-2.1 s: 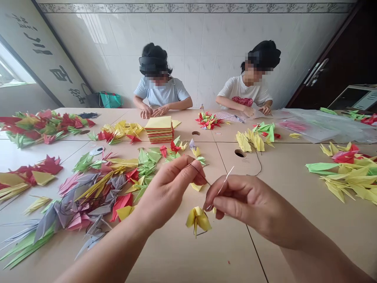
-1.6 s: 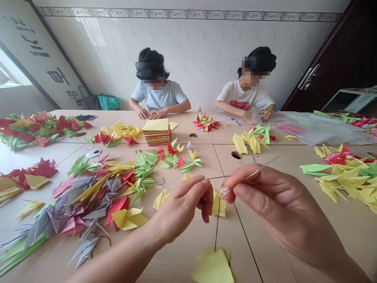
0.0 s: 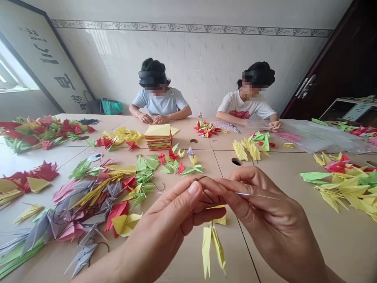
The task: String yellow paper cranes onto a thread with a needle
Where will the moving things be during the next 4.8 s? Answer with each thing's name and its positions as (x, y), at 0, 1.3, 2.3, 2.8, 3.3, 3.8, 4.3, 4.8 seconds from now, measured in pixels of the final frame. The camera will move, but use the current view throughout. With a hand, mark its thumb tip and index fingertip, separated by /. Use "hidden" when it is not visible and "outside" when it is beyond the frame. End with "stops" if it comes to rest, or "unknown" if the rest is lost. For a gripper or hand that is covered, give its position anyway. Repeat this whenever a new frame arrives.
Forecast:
long metal needle: (250, 195) (239, 186) (246, 182) (205, 173) (192, 224) (205, 177) (239, 199) (259, 203)
dark thread: (207, 197) (221, 215) (224, 218) (211, 194) (223, 193) (216, 211) (207, 207) (216, 209)
yellow paper crane: (212, 245) (212, 250) (221, 248) (234, 244) (251, 200) (252, 257) (244, 220) (211, 255)
left hand: (199, 181)/(224, 193) (210, 186)/(215, 203) (223, 206)/(224, 211) (190, 185)/(191, 194) (201, 203)/(200, 219) (187, 187)/(191, 198) (201, 203)/(201, 218) (211, 204)/(216, 215)
right hand: (225, 194)/(208, 178) (239, 180)/(239, 188) (237, 192)/(233, 189) (221, 198)/(222, 204) (247, 177)/(244, 181) (241, 225)/(238, 236) (241, 198)/(244, 209) (203, 226)/(195, 235)

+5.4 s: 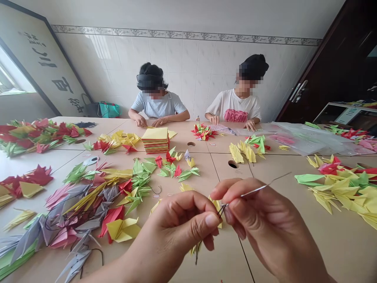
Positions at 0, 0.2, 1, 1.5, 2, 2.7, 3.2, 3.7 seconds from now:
long metal needle: (257, 189) (266, 171) (325, 164) outside outside outside hidden (312, 171)
dark thread: (219, 214) (227, 234) (254, 199) (279, 206) (267, 221) (272, 207) (277, 231) (258, 241)
yellow paper crane: (196, 248) (204, 259) (197, 239) (249, 239) (233, 244) (215, 253) (210, 263) (221, 255)
yellow paper crane: (216, 211) (216, 211) (216, 211) (216, 211) (216, 211) (216, 211) (216, 211) (223, 205)
left hand: (217, 212)/(217, 226) (224, 215)/(219, 228) (220, 210)/(212, 221) (207, 193)/(202, 206) (217, 198)/(219, 212) (227, 216)/(218, 224) (229, 244)/(226, 229) (220, 214)/(221, 214)
right hand: (233, 200)/(230, 207) (254, 178)/(254, 189) (310, 163)/(317, 172) (353, 170)/(341, 165) (337, 173)/(332, 180) (355, 172)/(350, 177) unknown

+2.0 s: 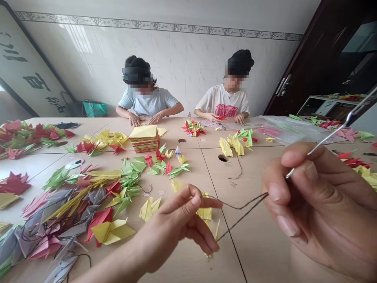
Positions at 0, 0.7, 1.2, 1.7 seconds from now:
long metal needle: (333, 132) (348, 151) (365, 161) (278, 161)
dark thread: (243, 211) (249, 197) (254, 219) (229, 231)
yellow paper crane: (212, 236) (196, 246) (193, 257) (193, 249)
yellow paper crane: (204, 208) (204, 208) (204, 208) (204, 199)
left hand: (201, 193)/(204, 206) (212, 209)/(204, 217) (216, 235)/(213, 222) (208, 208)/(209, 208)
right hand: (298, 161)/(293, 168) (314, 159)/(309, 163) (350, 166)/(344, 172) (263, 186)/(254, 195)

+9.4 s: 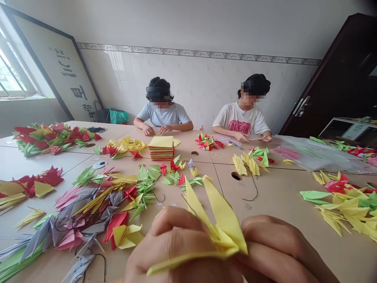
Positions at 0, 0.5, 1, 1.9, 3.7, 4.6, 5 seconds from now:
long metal needle: hidden hidden hidden (222, 214) hidden (317, 162) (311, 162)
dark thread: hidden hidden (227, 272) (233, 278) (225, 273) (263, 200) (264, 202)
yellow paper crane: hidden hidden (223, 237) (232, 241) (224, 236) (222, 227) (240, 260)

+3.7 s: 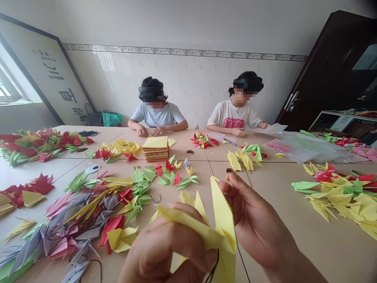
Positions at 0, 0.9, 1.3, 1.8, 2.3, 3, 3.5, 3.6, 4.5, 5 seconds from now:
long metal needle: hidden (300, 154) (295, 155) (232, 181) (233, 169) (227, 175) (223, 180) (223, 180) (221, 188) (209, 204)
dark thread: (213, 267) (250, 194) (254, 196) (259, 247) (257, 241) (242, 246) (229, 250) (230, 252) (227, 239) (227, 239)
yellow paper crane: hidden outside outside outside outside (240, 266) stops
yellow paper crane: (213, 232) (212, 223) (228, 253) (267, 246) (266, 243) (238, 239) (217, 236) stops
yellow paper crane: (187, 199) (187, 199) (187, 199) (187, 199) (191, 198) (211, 218) (209, 213) (208, 217) (194, 187) (191, 187)
left hand: (214, 258)/(224, 281) (209, 235)/(197, 230) (210, 270)/(198, 199) (188, 230)/(192, 219) (194, 194)/(191, 188) (205, 201)/(204, 182) (211, 216)/(211, 198) (214, 223)/(209, 213) (181, 186)/(179, 184) (181, 184)/(178, 182)
right hand: (229, 174)/(230, 177) (294, 150)/(302, 150) (290, 143)/(305, 152) (237, 188)/(236, 194) (233, 187)/(226, 186) (215, 214)/(208, 186) (220, 204)/(227, 211) (220, 200)/(228, 211) (218, 201)/(229, 217) (221, 199)/(220, 201)

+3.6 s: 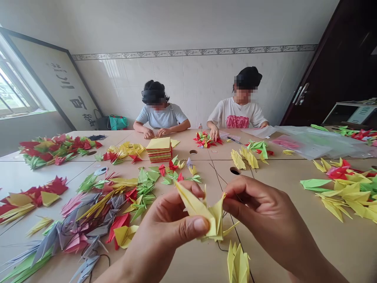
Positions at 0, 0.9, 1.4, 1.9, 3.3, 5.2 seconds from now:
long metal needle: (218, 178) (217, 186) (205, 202) (192, 219) hidden (300, 141)
dark thread: (223, 247) (222, 235) (221, 235) hidden (212, 265) (251, 200)
yellow paper crane: (238, 263) (238, 263) (238, 263) (238, 263) (238, 263) outside
yellow paper crane: (226, 232) (226, 232) (226, 232) (226, 232) (226, 232) outside
yellow paper crane: (205, 214) (191, 186) (187, 185) (183, 181) (202, 214) (212, 248)
left hand: (205, 218)/(202, 210) (176, 184)/(174, 182) (176, 182)/(173, 180) (171, 180)/(170, 179) (200, 231)/(205, 227) (226, 278)/(215, 256)
right hand: (215, 198)/(224, 208) (214, 199)/(225, 214) (217, 197)/(216, 199) (185, 253)/(174, 260) (203, 239)/(206, 252) (285, 147)/(289, 142)

